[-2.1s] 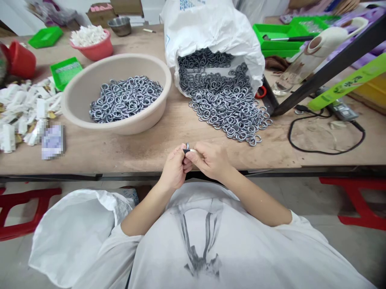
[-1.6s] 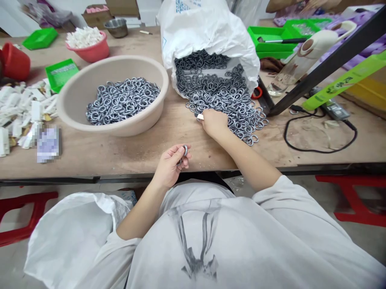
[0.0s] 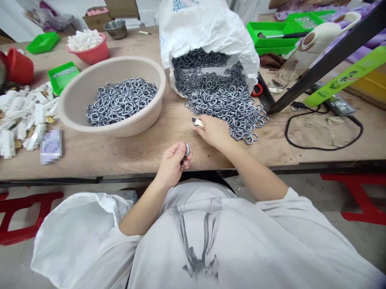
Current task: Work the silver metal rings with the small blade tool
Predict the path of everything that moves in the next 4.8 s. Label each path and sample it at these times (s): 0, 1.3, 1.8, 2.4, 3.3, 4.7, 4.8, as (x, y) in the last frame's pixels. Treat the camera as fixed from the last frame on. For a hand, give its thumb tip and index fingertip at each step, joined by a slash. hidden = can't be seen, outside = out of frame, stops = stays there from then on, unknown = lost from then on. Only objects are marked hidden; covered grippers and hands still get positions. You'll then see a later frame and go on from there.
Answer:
small blade tool with white handle: (198, 122) (197, 133) (196, 119) (197, 140) (195, 138) (198, 140) (200, 142)
bunch of silver metal rings: (185, 153) (194, 163) (178, 152) (189, 147) (184, 154) (187, 158) (188, 159)
left hand: (189, 145)/(187, 156) (193, 153)/(189, 165) (183, 146)/(184, 144) (191, 140)/(190, 151) (192, 145)/(187, 158) (194, 146)/(193, 155) (196, 147)/(195, 156)
right hand: (195, 128)/(198, 123) (194, 134)/(203, 148) (193, 124)/(194, 127) (192, 141)/(191, 138) (192, 140)/(200, 147) (189, 142)/(184, 144) (190, 143)/(185, 145)

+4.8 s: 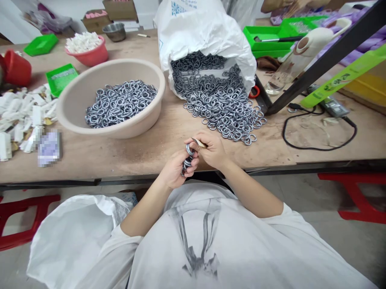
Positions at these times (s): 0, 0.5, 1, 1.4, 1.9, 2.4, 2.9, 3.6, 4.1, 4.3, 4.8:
small blade tool with white handle: (199, 143) (198, 147) (196, 151) (197, 138) (186, 153) (200, 142) (191, 154) (203, 122) (197, 139) (193, 144) (191, 154)
bunch of silver metal rings: (188, 160) (186, 156) (186, 153) (191, 159) (180, 159) (183, 159) (183, 156) (178, 156) (184, 160) stops
left hand: (195, 148)/(195, 157) (193, 147)/(190, 151) (191, 145)/(187, 152) (195, 153)/(190, 161) (184, 143)/(182, 149) (191, 146)/(187, 155) (191, 148)/(185, 156) (184, 148)/(184, 145) (190, 140)/(192, 156) (191, 146)/(188, 156) (188, 146)/(186, 156)
right hand: (189, 144)/(184, 146) (188, 154)/(189, 148) (194, 154)/(197, 159) (197, 139)/(205, 152) (178, 158)/(179, 143) (189, 144)/(194, 152) (187, 152)/(200, 160) (204, 123)/(205, 122) (188, 142)/(187, 147) (186, 148)/(187, 146) (187, 155)/(200, 162)

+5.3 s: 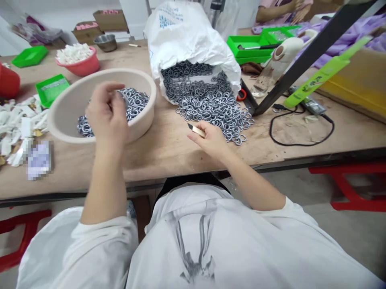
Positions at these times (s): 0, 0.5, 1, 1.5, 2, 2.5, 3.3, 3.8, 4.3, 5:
small blade tool with white handle: (197, 130) (201, 119) (209, 126) (200, 137) (193, 155) (199, 142) (193, 154) (197, 139) (178, 138) (178, 160)
bunch of silver metal rings: hidden hidden (183, 127) (189, 141) (183, 155) (188, 166) (179, 151) (184, 158) (163, 158) (170, 160)
left hand: (125, 97)/(126, 91) (168, 112)/(168, 111) (181, 129)/(183, 128) (189, 137)/(187, 135) (183, 146)/(184, 156) (191, 153)/(188, 167) (179, 142)/(179, 156) (185, 149)/(183, 164) (163, 151)/(165, 147) (170, 145)/(172, 163)
right hand: (186, 133)/(193, 134) (197, 121)/(199, 117) (205, 127)/(207, 133) (189, 140)/(189, 142) (191, 156)/(192, 165) (197, 141)/(202, 152) (185, 157)/(193, 161) (193, 139)/(202, 152) (176, 141)/(178, 144) (172, 164)/(184, 167)

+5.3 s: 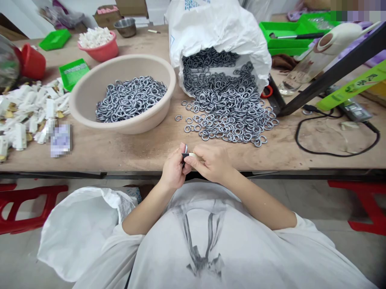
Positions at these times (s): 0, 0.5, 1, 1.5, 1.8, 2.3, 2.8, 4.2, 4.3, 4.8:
small blade tool with white handle: (190, 155) (183, 127) (201, 140) (194, 155) (200, 130) (190, 125) (204, 134) (201, 131) (201, 128) (207, 139)
bunch of silver metal rings: (185, 155) (176, 157) (188, 158) (188, 159) (191, 164) (172, 157) (189, 159) (179, 160) (178, 159) (195, 159)
left hand: (186, 140)/(184, 159) (181, 147)/(181, 143) (191, 141)/(191, 157) (192, 143)/(188, 156) (194, 151)/(190, 166) (177, 147)/(178, 142) (193, 139)/(198, 152) (185, 150)/(188, 147) (184, 150)/(185, 144) (199, 141)/(203, 154)
right hand: (186, 156)/(198, 162) (186, 128)/(187, 126) (191, 141)/(191, 145) (190, 157)/(201, 164) (196, 131)/(202, 142) (190, 129)/(193, 125) (196, 134)/(199, 143) (198, 135)/(204, 132) (201, 131)/(204, 131) (197, 139)/(198, 147)

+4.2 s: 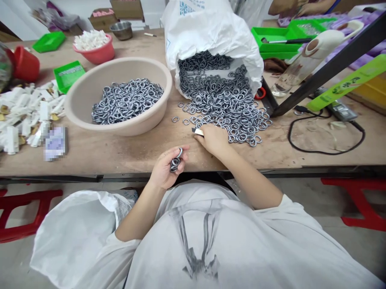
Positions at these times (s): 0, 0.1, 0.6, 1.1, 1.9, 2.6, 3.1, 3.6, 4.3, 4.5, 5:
small blade tool with white handle: (198, 132) (198, 129) (203, 140) (195, 151) (204, 139) (199, 136) (195, 153) (204, 134) (210, 137) (202, 149) (188, 154)
bunch of silver metal rings: (176, 161) (175, 160) (193, 159) (188, 158) (180, 159) (190, 162) (187, 163) hidden hidden hidden hidden
few silver metal rings: hidden hidden hidden hidden hidden hidden hidden hidden (196, 136) (188, 146) (185, 153)
left hand: (182, 150)/(185, 148) (181, 151)/(182, 144) (196, 142)/(200, 154) (194, 145)/(189, 155) (185, 141)/(186, 150) (194, 146)/(193, 159) (197, 151)/(190, 164) unknown
right hand: (195, 136)/(201, 133) (197, 132)/(201, 132) (194, 140)/(195, 148) (191, 154)/(201, 161) (194, 139)/(197, 148) (189, 141)/(194, 147) (192, 150)/(206, 159) (202, 136)/(204, 136) (199, 136)/(198, 139) (191, 148)/(191, 149) (186, 158)/(196, 164)

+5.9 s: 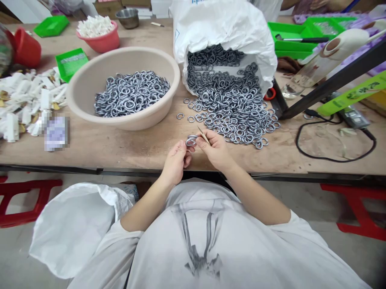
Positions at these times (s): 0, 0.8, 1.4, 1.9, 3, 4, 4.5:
small blade tool with white handle: (204, 136) (205, 149) (197, 149) (198, 159) (181, 114) (206, 142) (194, 153)
few silver metal rings: (191, 142) (187, 147) (195, 166) (188, 154) (167, 150) (185, 146) (185, 147)
left hand: (187, 138)/(190, 146) (188, 142)/(188, 153) (198, 156)/(191, 169) (189, 149)/(188, 162) (171, 146)/(170, 141) (194, 140)/(190, 143) (194, 141)/(191, 145)
right hand: (195, 136)/(195, 139) (190, 151)/(197, 153) (195, 148)/(212, 157) (194, 162)/(209, 169) (182, 116)/(182, 118) (197, 145)/(198, 147) (192, 155)/(200, 159)

